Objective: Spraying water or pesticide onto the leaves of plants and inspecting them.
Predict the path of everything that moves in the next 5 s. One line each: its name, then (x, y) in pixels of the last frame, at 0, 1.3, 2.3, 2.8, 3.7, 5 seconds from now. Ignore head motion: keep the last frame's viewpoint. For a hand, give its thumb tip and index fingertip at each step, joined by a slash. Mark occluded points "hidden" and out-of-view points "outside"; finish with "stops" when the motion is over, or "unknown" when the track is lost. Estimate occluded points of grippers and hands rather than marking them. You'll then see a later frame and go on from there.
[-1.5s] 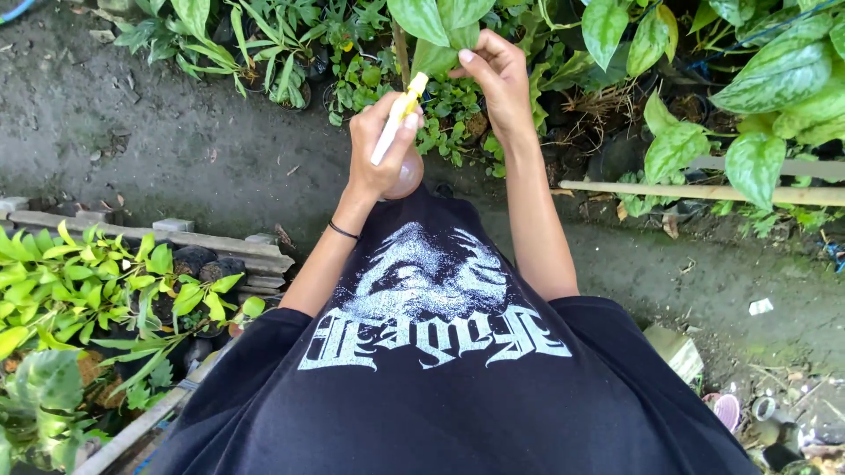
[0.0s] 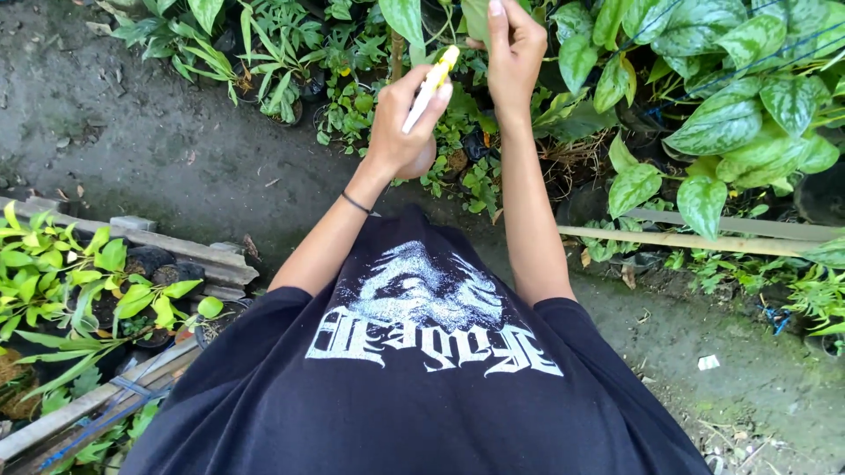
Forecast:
spray bottle with white and yellow nozzle: (422, 116) (351, 131) (301, 128) (382, 164) (306, 130) (311, 127)
left hand: (447, 88)/(445, 83) (376, 120)/(373, 110) (329, 118)/(327, 114) (413, 162)/(411, 159) (324, 121)/(336, 117) (329, 124)/(339, 128)
right hand: (496, 3)/outside (436, 94)/(460, 60) (451, 88)/(448, 96) (511, 137)/(495, 145) (397, 159)/(404, 149) (422, 94)/(420, 85)

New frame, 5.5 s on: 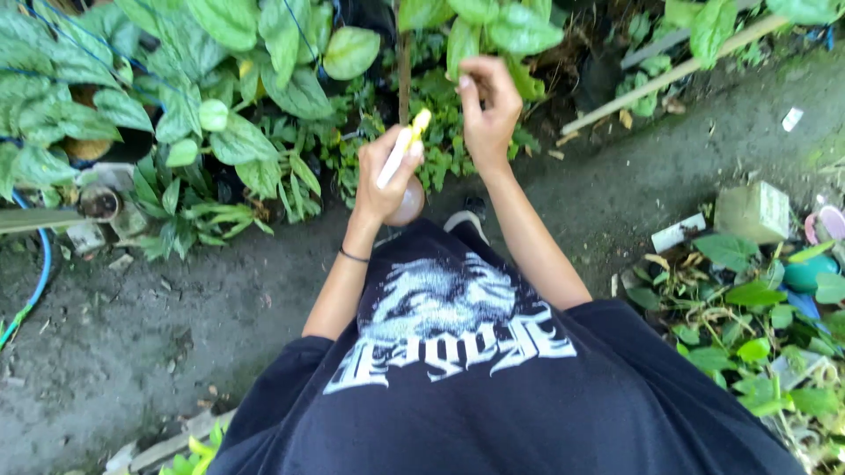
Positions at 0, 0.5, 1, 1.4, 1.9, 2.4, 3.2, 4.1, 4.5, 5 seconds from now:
spray bottle with white and yellow nozzle: (401, 165) (406, 159) (419, 147) (411, 141) (396, 147) (429, 136) (389, 145) (440, 106) (443, 109) (414, 136)
left hand: (419, 149)/(418, 146) (420, 144)/(424, 142) (435, 126)/(439, 130) (428, 124)/(432, 117) (406, 128)/(414, 118) (449, 117)/(455, 114) (395, 123)/(405, 115) (462, 82)/(467, 74) (465, 82)/(469, 88) (430, 112)/(437, 115)
right hand: (464, 77)/(464, 67) (467, 58)/(475, 42) (511, 31)/(495, 55) (553, 47)/(528, 47) outside/(533, 28) (526, 12)/(510, 34) (507, 70)/(503, 58) outside outside outside

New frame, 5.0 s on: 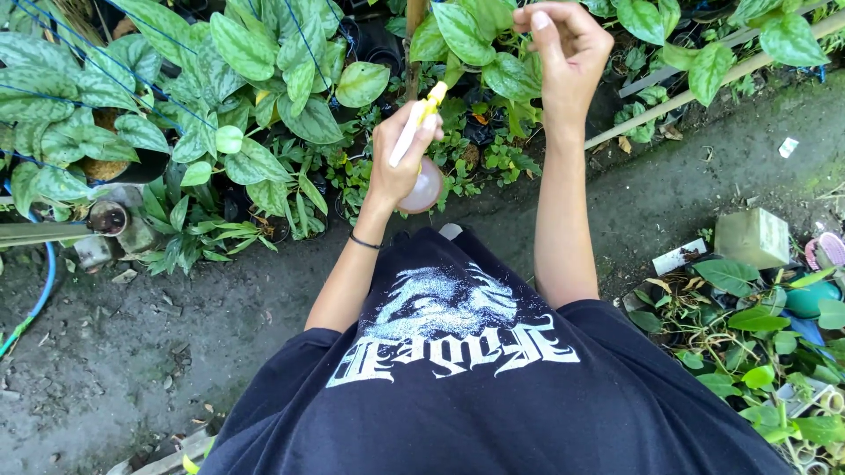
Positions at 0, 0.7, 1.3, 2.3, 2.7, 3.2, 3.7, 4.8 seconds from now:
spray bottle with white and yellow nozzle: (416, 142) (408, 158) (446, 171) (387, 186) (381, 179) (381, 178) (398, 178) (404, 159)
left hand: (432, 120)/(438, 123) (421, 140)/(430, 132) (473, 167)/(443, 136) (406, 161)/(393, 167) (396, 154)/(387, 161) (398, 154)/(387, 162) (422, 161)/(408, 160) (414, 137)/(406, 141)
right hand: (537, 14)/(528, 11) (533, 129)/(525, 131) (452, 209)/(455, 129) (423, 76)/(408, 88) (416, 87)/(413, 97) (434, 92)/(440, 63) (406, 77)/(399, 62) (416, 56)/(414, 54)

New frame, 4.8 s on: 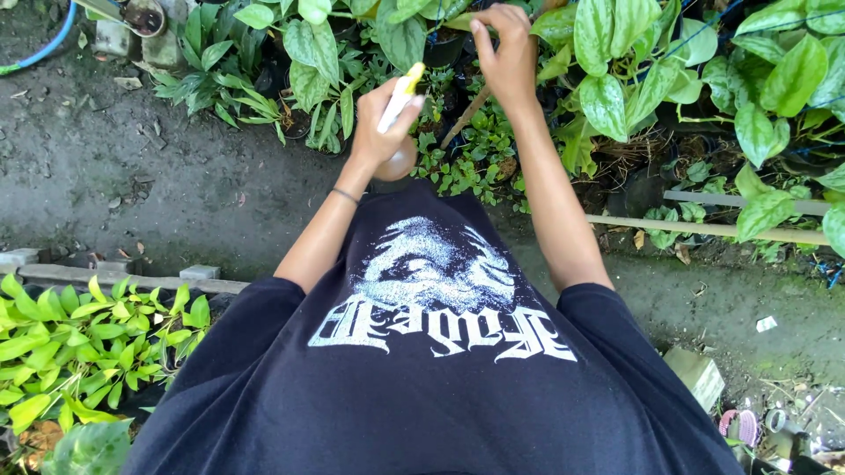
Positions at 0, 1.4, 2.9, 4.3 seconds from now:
spray bottle with white and yellow nozzle: (397, 116) (323, 140) (346, 121) (304, 148)
left hand: (419, 101)/(411, 101) (344, 122)/(343, 126) (370, 107)/(363, 103) (322, 146)/(325, 138)
right hand: (475, 26)/(474, 23) (398, 74)/(396, 79) (419, 30)/(426, 48) (344, 53)/(360, 69)

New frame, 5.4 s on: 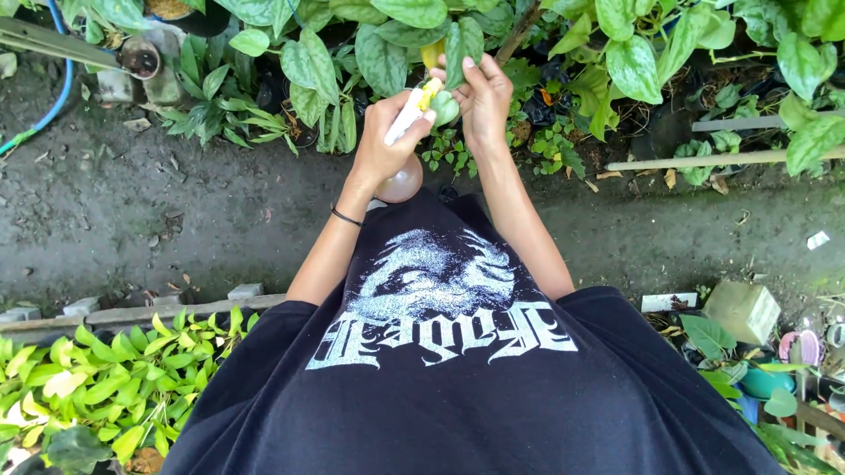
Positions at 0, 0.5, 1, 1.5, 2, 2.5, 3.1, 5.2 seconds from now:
spray bottle with white and yellow nozzle: (405, 135) (404, 139) (390, 159) (397, 135) (409, 118) (410, 131) (404, 161) (394, 242)
left hand: (431, 118)/(427, 110) (429, 118)/(423, 125) (414, 141)/(407, 149) (419, 119)/(416, 120) (432, 95)/(426, 105) (432, 117)/(425, 111) (422, 151)/(423, 137) (422, 241)/(408, 225)
right hand: (468, 58)/(458, 50) (463, 58)/(451, 51) (477, 60)/(484, 42) (476, 35)/outside (464, 8)/(470, 20) (537, 179)/(515, 159) (544, 272)/(525, 268) unknown

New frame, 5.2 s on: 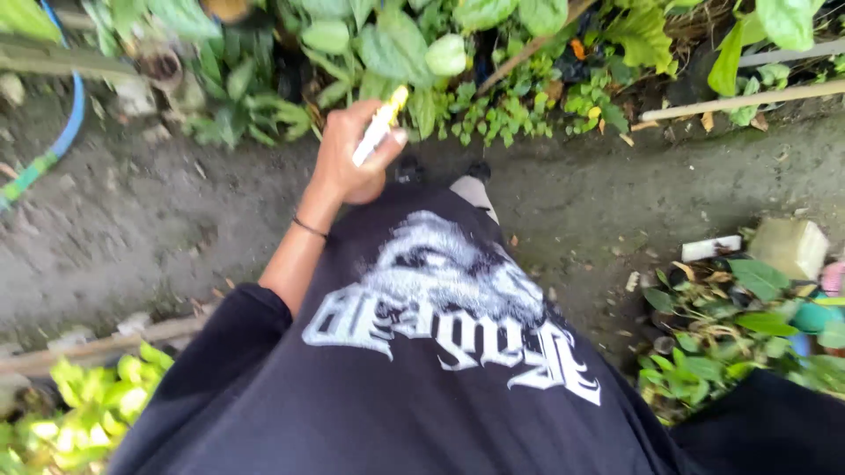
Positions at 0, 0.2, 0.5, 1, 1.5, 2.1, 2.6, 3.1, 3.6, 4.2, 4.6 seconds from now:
spray bottle with white and yellow nozzle: (374, 142) (374, 137) (372, 132) (366, 124) (380, 115) (379, 126) (388, 127) (399, 132) (432, 110) (432, 102) (426, 82)
left hand: (403, 136)/(388, 123) (402, 140)/(392, 121) (396, 138)/(394, 117) (391, 121)/(387, 101) (404, 107)/(399, 99) (400, 121)/(396, 114) (410, 125)/(406, 118) (422, 130)/(419, 125) (456, 104)/(452, 94) (460, 93)/(453, 88) (448, 78)/(447, 69)

